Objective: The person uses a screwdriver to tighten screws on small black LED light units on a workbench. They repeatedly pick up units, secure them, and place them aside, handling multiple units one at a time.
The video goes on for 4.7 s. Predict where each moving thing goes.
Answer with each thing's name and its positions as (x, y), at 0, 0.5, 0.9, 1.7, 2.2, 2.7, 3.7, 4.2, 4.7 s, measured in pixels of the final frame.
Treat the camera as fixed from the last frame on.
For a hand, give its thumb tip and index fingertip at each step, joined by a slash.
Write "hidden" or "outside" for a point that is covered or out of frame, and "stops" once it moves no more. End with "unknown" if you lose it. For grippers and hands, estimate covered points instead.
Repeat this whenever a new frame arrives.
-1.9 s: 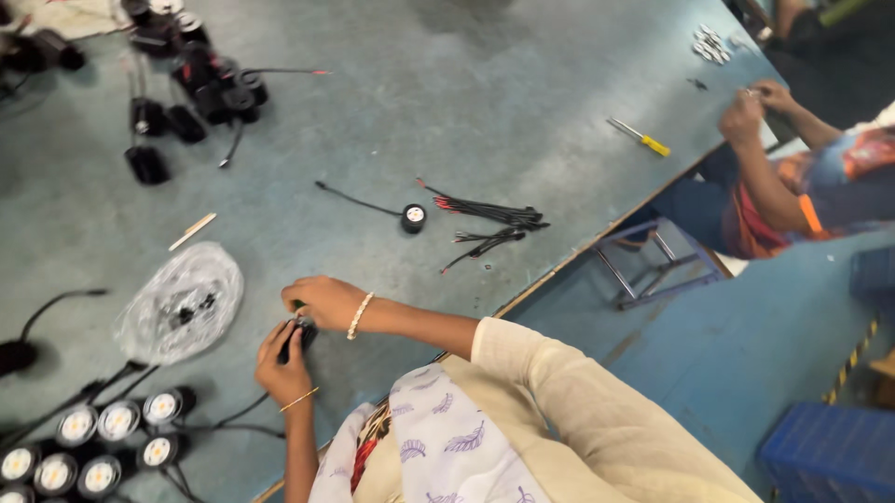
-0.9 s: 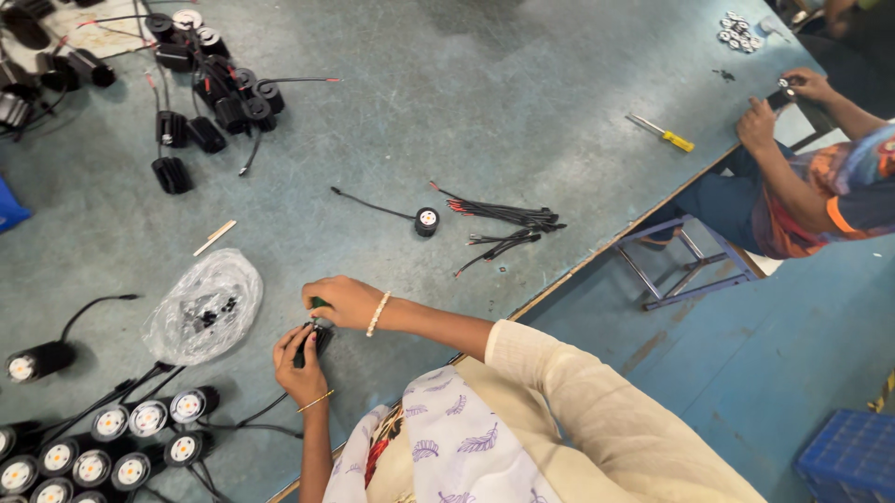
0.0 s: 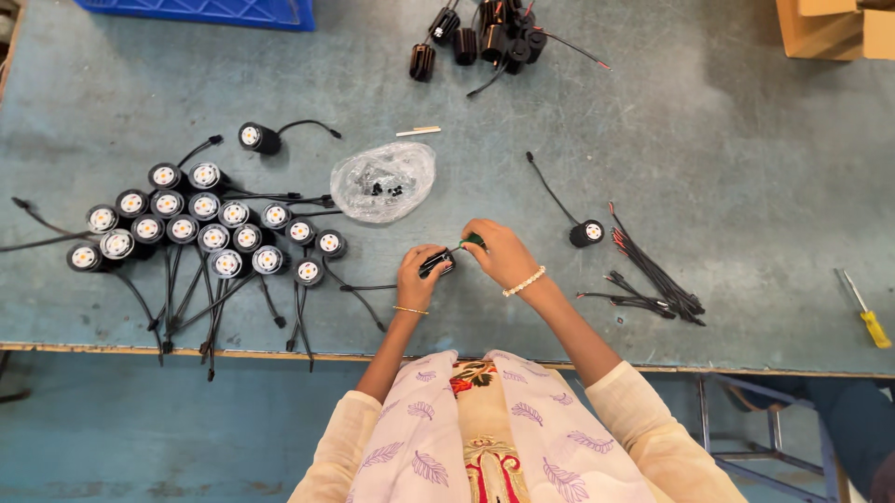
green-handled screwdriver: (470, 240) (462, 243) (456, 248) (452, 247) (454, 244) (457, 243) (459, 238) hidden hidden
right hand: (463, 246)/(467, 238) (457, 250)/(459, 241) (456, 256)/(455, 241) (448, 244)/(454, 236) (450, 239)/(459, 234) (452, 240)/(460, 233) (445, 244)/(459, 215) (444, 234)/(466, 230) (446, 239)/(462, 219)

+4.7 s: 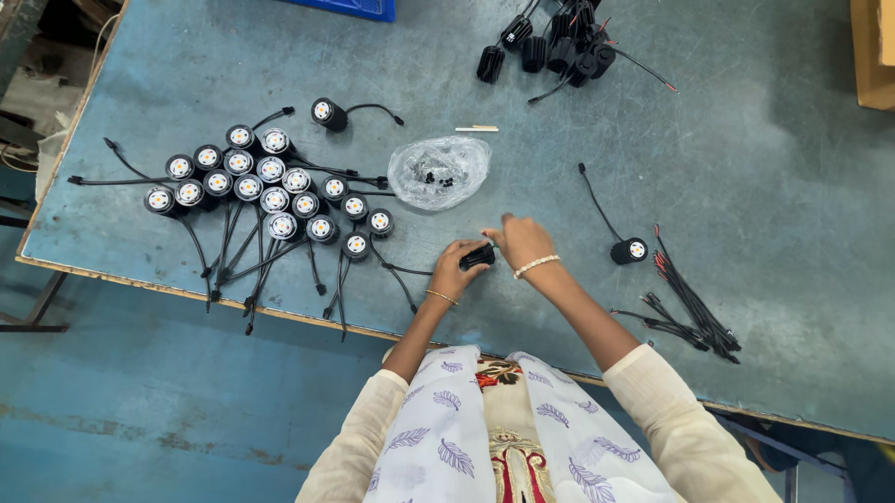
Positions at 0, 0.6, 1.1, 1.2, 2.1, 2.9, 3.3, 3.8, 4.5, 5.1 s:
green-handled screwdriver: hidden (499, 240) (503, 240) (500, 241) hidden (521, 243) (560, 257) (563, 265) (623, 294) (616, 280)
black LED light unit with cable: (477, 257) (477, 259) (478, 260) (479, 258) (480, 259) (479, 259) (478, 259) (384, 177) (359, 166) (357, 167)
left hand: (487, 270)/(484, 240) (489, 269)/(483, 242) (489, 271)/(486, 243) (490, 271)/(486, 242) (490, 271)/(488, 243) (490, 271)/(487, 243) (486, 275)/(485, 242) (399, 179)/(367, 174) (376, 178)/(355, 149) (369, 177)/(349, 159)
right hand: (490, 236)/(509, 221) (488, 245)/(501, 222) (495, 243)/(506, 221) (499, 239)/(503, 226) (494, 231)/(509, 231) (510, 237)/(521, 242) (581, 253)/(580, 262) (582, 263)/(581, 271) (651, 286)/(640, 292) (597, 272)/(616, 264)

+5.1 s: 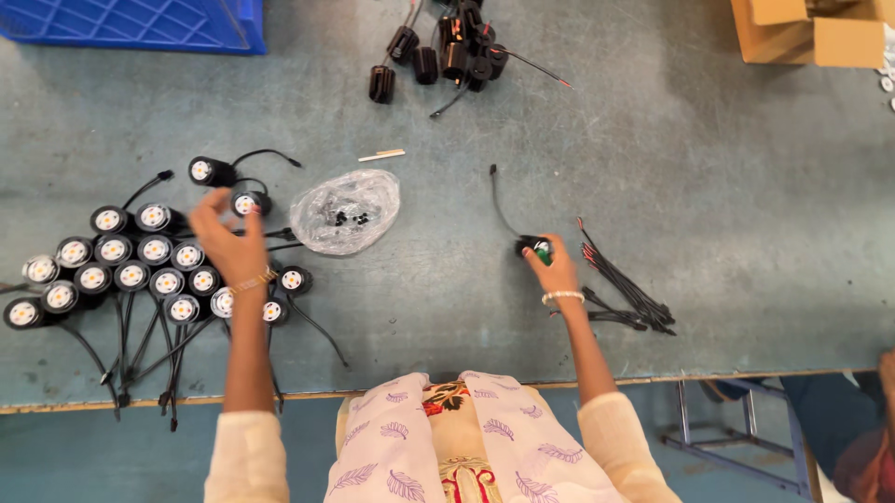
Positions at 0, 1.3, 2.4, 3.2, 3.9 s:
green-handled screwdriver: (541, 253) (417, 227) (430, 239) (421, 286) (431, 275)
black LED light unit with cable: (530, 247) (386, 302) (358, 314) (361, 327) (368, 321)
left hand: (260, 211)/(231, 196) (417, 305)/(404, 278) stops
right hand: (522, 249)/(538, 237) (398, 232)/(399, 232) (415, 250)/(412, 247) (420, 292)/(417, 286) (421, 285)/(426, 278)

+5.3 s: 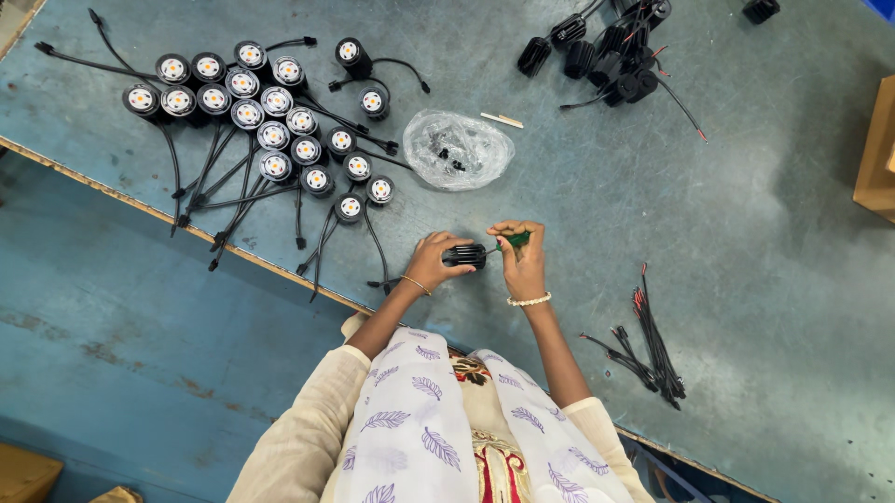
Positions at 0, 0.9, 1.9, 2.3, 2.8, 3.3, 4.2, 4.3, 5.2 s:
green-handled screwdriver: (512, 242) (501, 247) (502, 250) (499, 250) (495, 250) (497, 248) (500, 251) (497, 251) (495, 245)
left hand: (473, 273)/(470, 243) (473, 270)/(471, 243) (473, 271)/(470, 244) (473, 270)/(471, 243) (474, 270)/(471, 243) (474, 270)/(471, 242) (473, 270)/(471, 242) (474, 269)/(472, 240) (478, 255)/(482, 242)
right hand: (501, 238)/(513, 230) (493, 250)/(499, 235) (499, 253)/(502, 242) (497, 253)/(499, 242) (494, 256)/(494, 244) (487, 251)/(496, 243) (495, 252)/(502, 239) stops

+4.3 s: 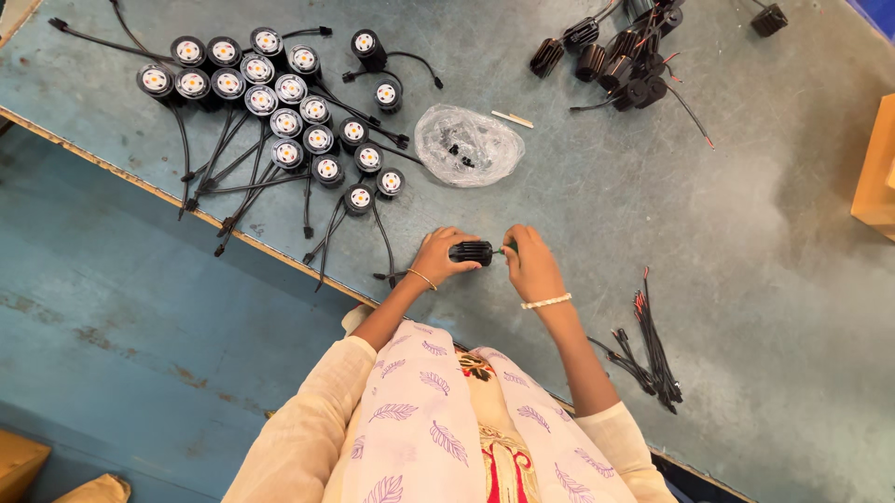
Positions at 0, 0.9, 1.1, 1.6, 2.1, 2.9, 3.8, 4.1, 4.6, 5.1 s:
left hand: (478, 269)/(476, 240) (483, 255)/(487, 243) (483, 255)/(487, 243) (484, 256)/(484, 239) (483, 257)/(485, 241) (484, 256)/(486, 242) (484, 258)/(487, 243) (484, 257)/(487, 242) (485, 251)/(483, 240) (484, 261)/(482, 237)
right hand: (503, 247)/(510, 241) (502, 247)/(509, 240) (496, 238)/(511, 240) (501, 240)/(518, 240) (511, 264)/(502, 255) (499, 253)/(508, 231) (500, 244)/(505, 241) (494, 240)/(509, 237) (518, 265)/(500, 256) (517, 261)/(498, 255)

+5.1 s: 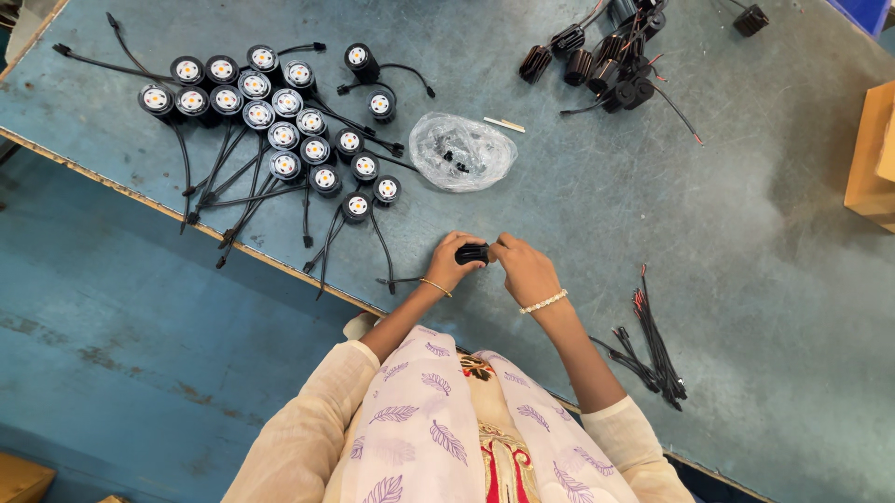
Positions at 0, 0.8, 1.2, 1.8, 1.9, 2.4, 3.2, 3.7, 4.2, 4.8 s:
right hand: (514, 264)/(495, 259) (495, 250)/(497, 238) (491, 251)/(502, 224) (490, 246)/(506, 223) (491, 249)/(500, 233) (495, 247)/(508, 233) (501, 245)/(508, 241) (500, 252)/(504, 240) (497, 252)/(512, 234) (498, 250)/(512, 233)

